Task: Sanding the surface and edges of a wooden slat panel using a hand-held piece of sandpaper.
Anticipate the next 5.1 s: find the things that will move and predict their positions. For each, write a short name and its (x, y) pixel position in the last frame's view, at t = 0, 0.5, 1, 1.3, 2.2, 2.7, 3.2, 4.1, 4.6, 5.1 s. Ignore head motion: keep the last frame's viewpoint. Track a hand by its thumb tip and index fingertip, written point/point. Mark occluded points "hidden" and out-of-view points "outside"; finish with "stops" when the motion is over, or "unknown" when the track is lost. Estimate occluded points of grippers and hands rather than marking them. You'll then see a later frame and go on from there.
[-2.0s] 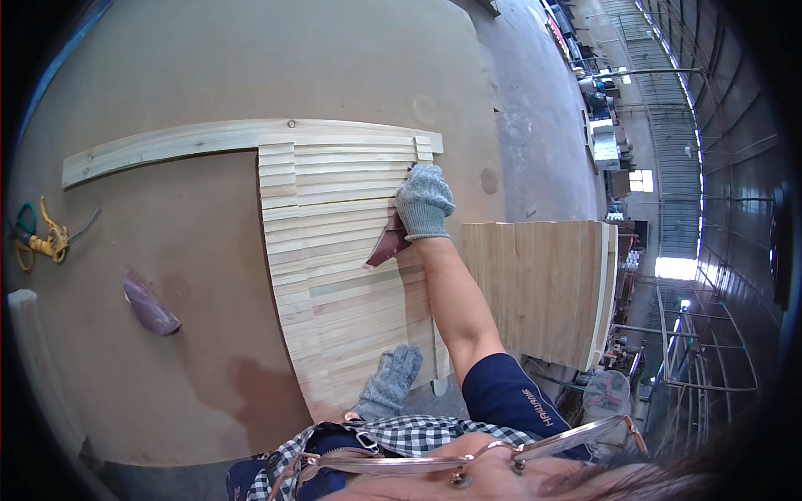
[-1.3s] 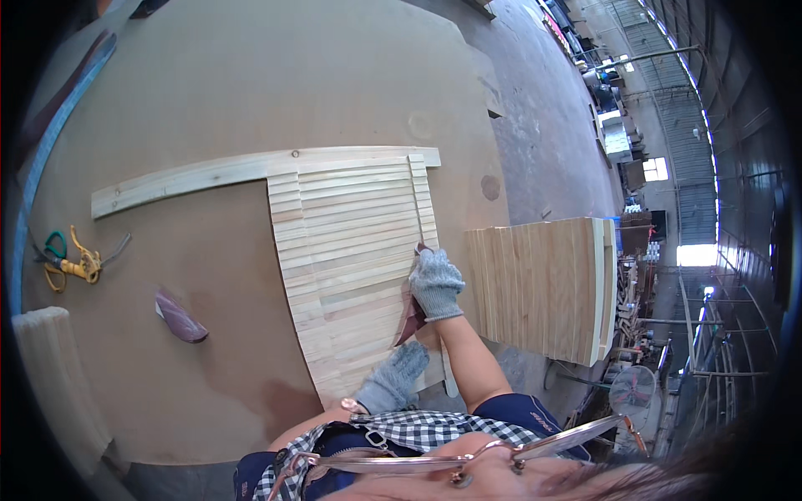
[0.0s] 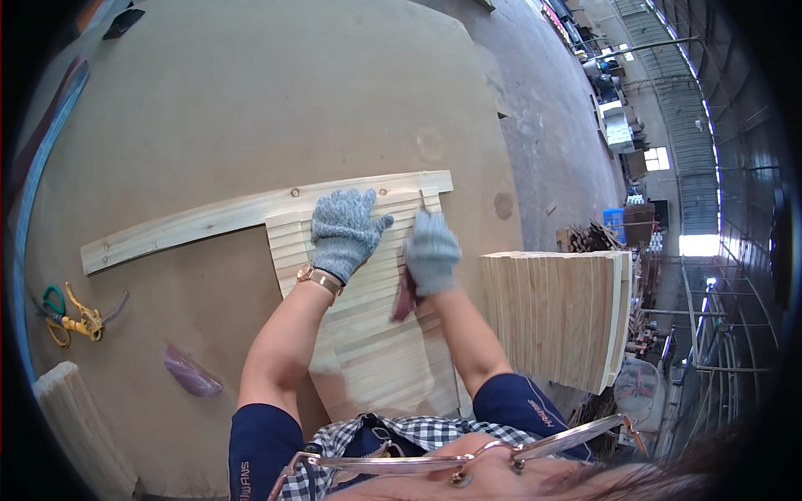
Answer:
folded maroon sandpaper: (406, 288) (413, 314) (418, 327) (412, 271) (417, 264) (421, 206) (468, 296) (443, 382) (447, 399) (436, 383)
left hand: (389, 219)/(369, 194) (390, 220)/(367, 197) (394, 223)/(371, 197) (398, 224)/(374, 197) (400, 225)/(378, 197) (398, 224)/(375, 197) (420, 296)/(412, 272) (423, 367)/(420, 349) (438, 387)/(426, 330) (439, 359)/(440, 334)
right hand: (413, 237)/(419, 220) (419, 254)/(426, 241) (426, 270)/(433, 256) (422, 217)/(427, 201) (425, 205)/(428, 194) (427, 146)/(428, 142) (485, 250)/(483, 238) (498, 324)/(511, 313) (461, 377)/(453, 370) (451, 354)/(437, 331)

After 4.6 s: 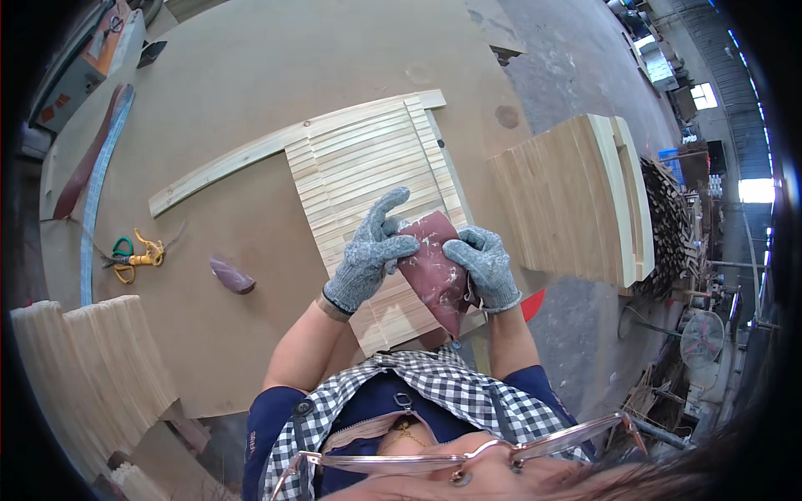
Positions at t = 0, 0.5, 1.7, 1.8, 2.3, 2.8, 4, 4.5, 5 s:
folded maroon sandpaper: (435, 271) (434, 265) (448, 197) (449, 198) (448, 164) (453, 186) (457, 213) (444, 176) (439, 168)
left hand: (413, 244)/(407, 202) (436, 242)/(439, 222) (441, 218)/(425, 180) (443, 219)/(425, 181) (443, 218)/(426, 182) (445, 217)/(429, 181) stops
right hand: (447, 249)/(444, 246) (439, 229)/(429, 213) (436, 154)/(438, 153) (435, 153)/(440, 152) (431, 128)/(428, 122) (436, 146)/(437, 137) (444, 166)/(446, 164) (428, 137)/(424, 127) (429, 123)/(428, 115)

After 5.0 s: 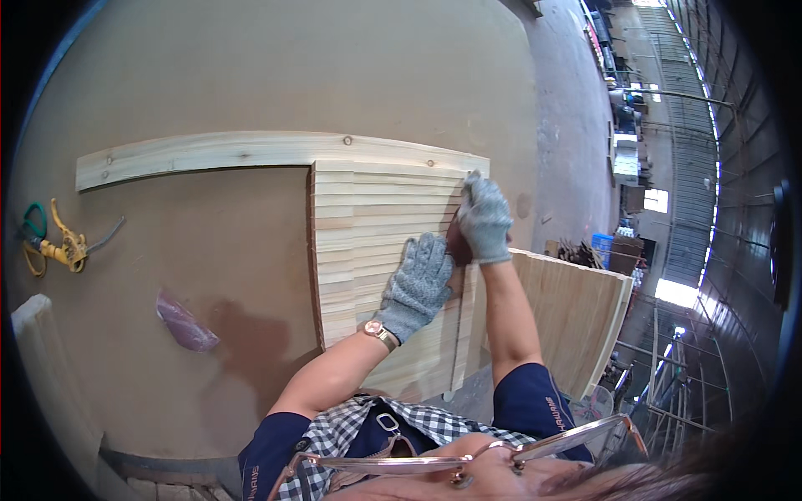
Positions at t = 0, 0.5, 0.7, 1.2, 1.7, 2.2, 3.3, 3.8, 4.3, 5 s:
folded maroon sandpaper: (459, 240) (460, 261) (447, 316) (450, 292) (447, 262) (450, 244) (465, 234) (465, 243) (457, 224) (460, 215)
left hand: (449, 293)/(448, 258) (446, 288)/(448, 258) (430, 285)/(435, 255) (433, 283)/(437, 255) (431, 285)/(437, 257) (426, 192)/(426, 157) (429, 190)/(432, 159) (429, 193)/(430, 165) stops
right hand: (467, 191)/(470, 182) (467, 221)/(469, 213) (452, 268)/(454, 262) (458, 248)/(462, 240) (458, 219)/(462, 211) (460, 204)/(464, 191) (468, 186)/(471, 178) (464, 194)/(465, 190) (463, 171)/(466, 166) (469, 175)/(471, 165)

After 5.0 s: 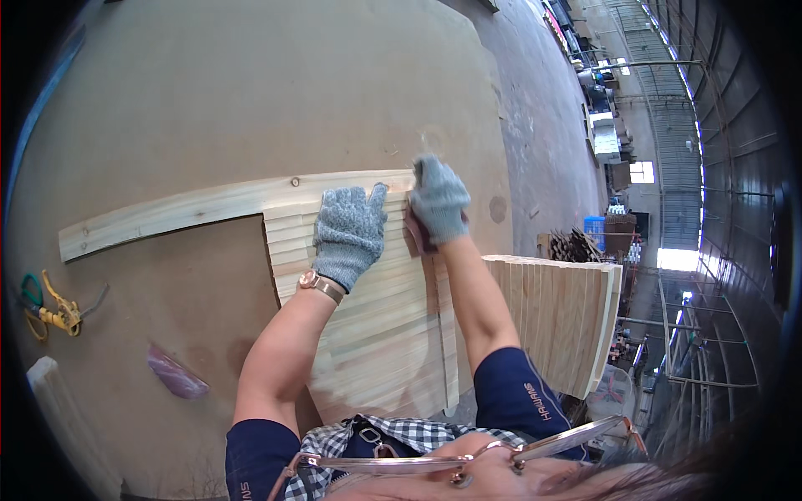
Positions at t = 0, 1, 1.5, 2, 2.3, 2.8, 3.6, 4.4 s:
folded maroon sandpaper: (420, 230) (419, 219) (420, 219) (421, 299) (413, 250) (400, 208) (421, 361) (424, 320)
left hand: (382, 216)/(378, 189) (383, 215)/(380, 187) (383, 216)/(380, 187) (375, 216)/(373, 188) (374, 213)/(374, 186) (370, 215)/(369, 189) (351, 223)/(351, 186) (347, 224)/(350, 188)
right hand: (423, 189)/(422, 179) (419, 167)/(421, 158) (421, 168)/(420, 160) (414, 245)/(416, 239) (405, 197)/(408, 187) (403, 150)/(407, 139) (423, 320)/(425, 314) (426, 262)/(435, 250)

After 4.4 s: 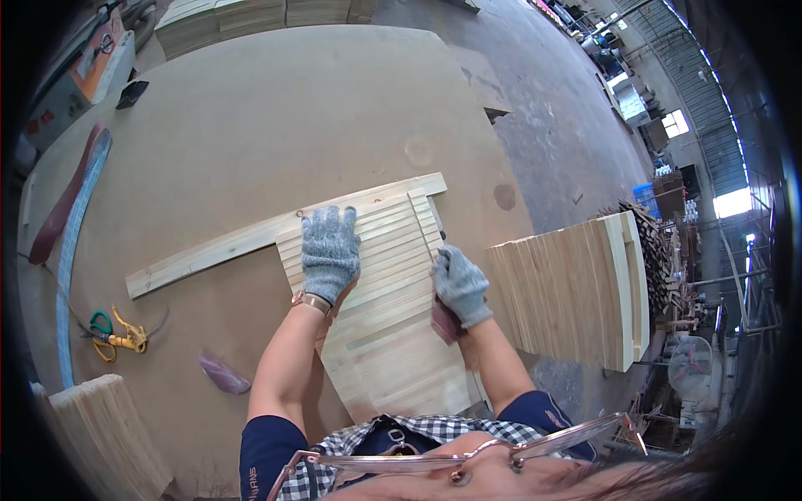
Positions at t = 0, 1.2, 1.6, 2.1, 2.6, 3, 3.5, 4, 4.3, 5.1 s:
folded maroon sandpaper: (445, 317) (439, 314) (446, 262) (439, 318) (443, 299) (430, 270) (436, 301) (431, 306) (428, 301) (424, 279)
left hand: (356, 240)/(350, 210) (396, 233)/(395, 213) stops
right hand: (437, 262)/(444, 249) (429, 262)/(431, 254) (409, 225)/(409, 205) (426, 274)/(425, 241) (430, 254)/(429, 227) (407, 226)/(411, 201) (421, 253)/(422, 219) (421, 255)/(421, 229) (420, 247)/(418, 224) (416, 232)/(414, 217)

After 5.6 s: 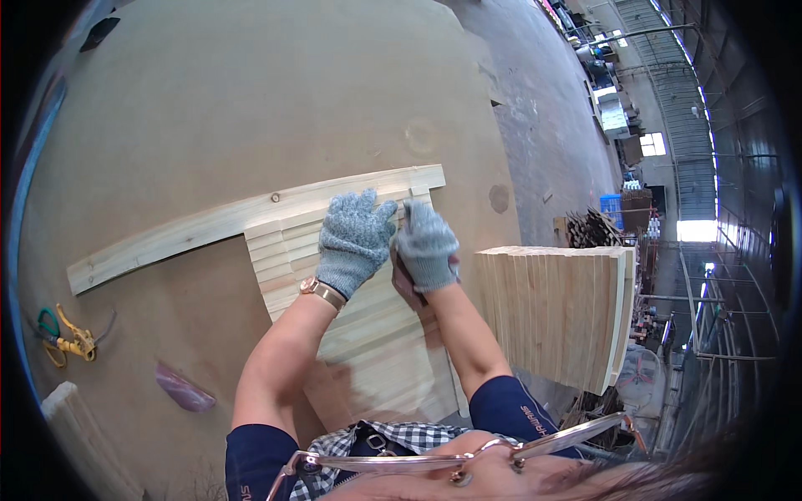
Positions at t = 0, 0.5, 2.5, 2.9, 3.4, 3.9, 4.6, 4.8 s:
folded maroon sandpaper: (410, 279) (419, 215) (410, 420) (437, 431) (358, 425) (414, 415) (394, 418) (386, 419)
panel of pale wooden slats: (358, 306) (358, 306) (364, 323) (368, 331) (370, 355) (350, 320) (346, 328) (346, 329)
left hand: (389, 226)/(392, 205) (384, 225)/(388, 204) (305, 367)/(265, 338) (317, 369)/(280, 341) (368, 442)/(358, 424) (228, 310)/(212, 278) (324, 440)/(286, 415) (335, 442)/(291, 410)
right hand: (408, 229)/(408, 213) (406, 159)/(409, 145) (444, 392)/(437, 383) (462, 400)/(452, 397) (366, 415)/(373, 388) (412, 403)/(418, 385) (385, 405)/(387, 389) (376, 408)/(375, 391)

